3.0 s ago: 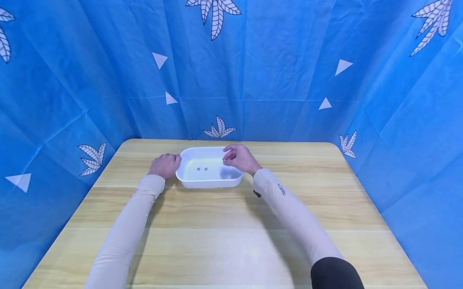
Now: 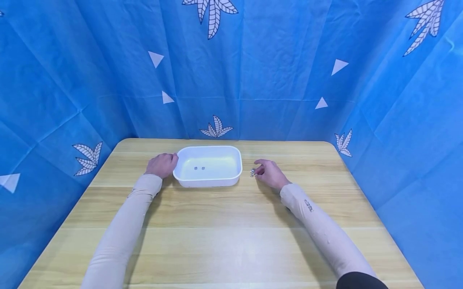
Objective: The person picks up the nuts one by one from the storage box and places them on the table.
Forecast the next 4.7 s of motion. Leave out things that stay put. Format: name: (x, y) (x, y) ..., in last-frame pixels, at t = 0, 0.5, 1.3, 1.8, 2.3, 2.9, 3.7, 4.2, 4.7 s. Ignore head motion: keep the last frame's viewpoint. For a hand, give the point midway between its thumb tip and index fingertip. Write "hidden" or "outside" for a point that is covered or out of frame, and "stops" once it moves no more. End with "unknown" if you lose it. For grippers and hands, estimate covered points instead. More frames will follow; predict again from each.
right hand: (253, 170) (252, 171) (252, 171) (256, 160) (247, 152) (220, 156) (207, 165) (204, 168) (203, 169)

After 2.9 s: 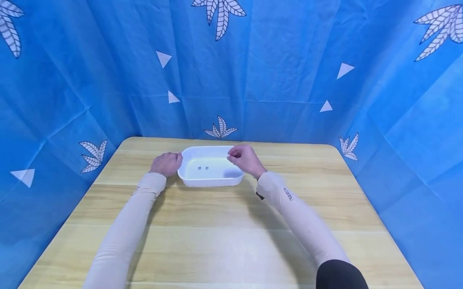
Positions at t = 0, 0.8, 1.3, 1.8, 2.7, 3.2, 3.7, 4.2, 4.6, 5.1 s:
right hand: (225, 157) (211, 166) (208, 169) (207, 170) (204, 171) (204, 173) stops

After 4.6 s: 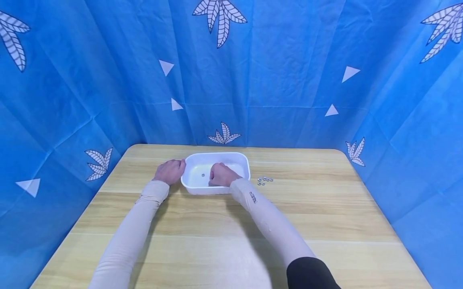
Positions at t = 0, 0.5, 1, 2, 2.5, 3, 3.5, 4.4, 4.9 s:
small metal nut: hidden hidden hidden (208, 174) (210, 174) (209, 173) (208, 172) (214, 170) (222, 168)
right hand: (207, 184) (206, 182) (204, 180) (205, 174) (205, 173) (204, 171) (204, 169) (211, 166) (218, 164)

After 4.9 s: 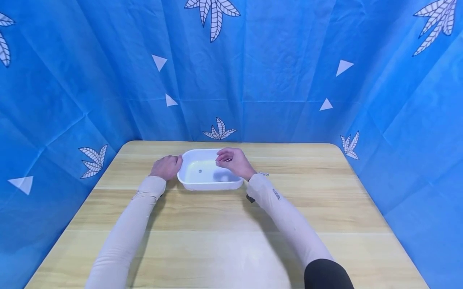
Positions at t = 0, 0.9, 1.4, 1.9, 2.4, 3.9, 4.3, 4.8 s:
small metal nut: (217, 164) (246, 164) (257, 169) (262, 177) (263, 177) hidden (263, 179) (263, 179)
right hand: (213, 160) (243, 159) (255, 164) (260, 172) (260, 175) (227, 160) (211, 167) (204, 170)

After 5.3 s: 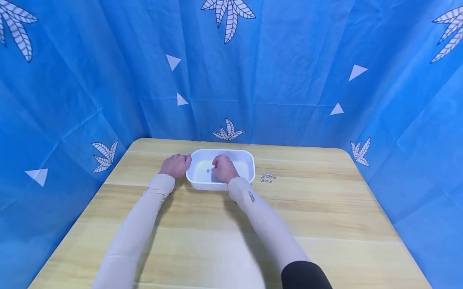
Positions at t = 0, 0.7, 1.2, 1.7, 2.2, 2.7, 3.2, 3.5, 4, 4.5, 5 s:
right hand: (209, 169) (207, 170) (204, 172) (204, 174) (204, 177) (204, 175) stops

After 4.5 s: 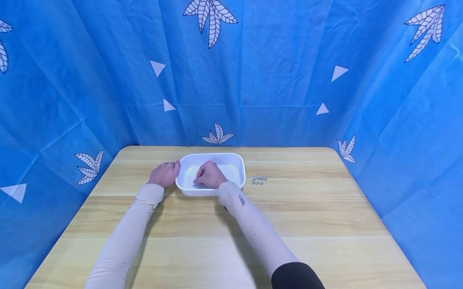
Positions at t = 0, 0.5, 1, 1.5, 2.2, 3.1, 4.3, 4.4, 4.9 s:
small metal nut: hidden hidden (197, 174) (195, 173) (196, 171) (197, 169) (212, 166) (214, 165) (226, 164)
right hand: (191, 181) (191, 180) (192, 175) (192, 167) (192, 167) (193, 167) (207, 163) (210, 162) (222, 162)

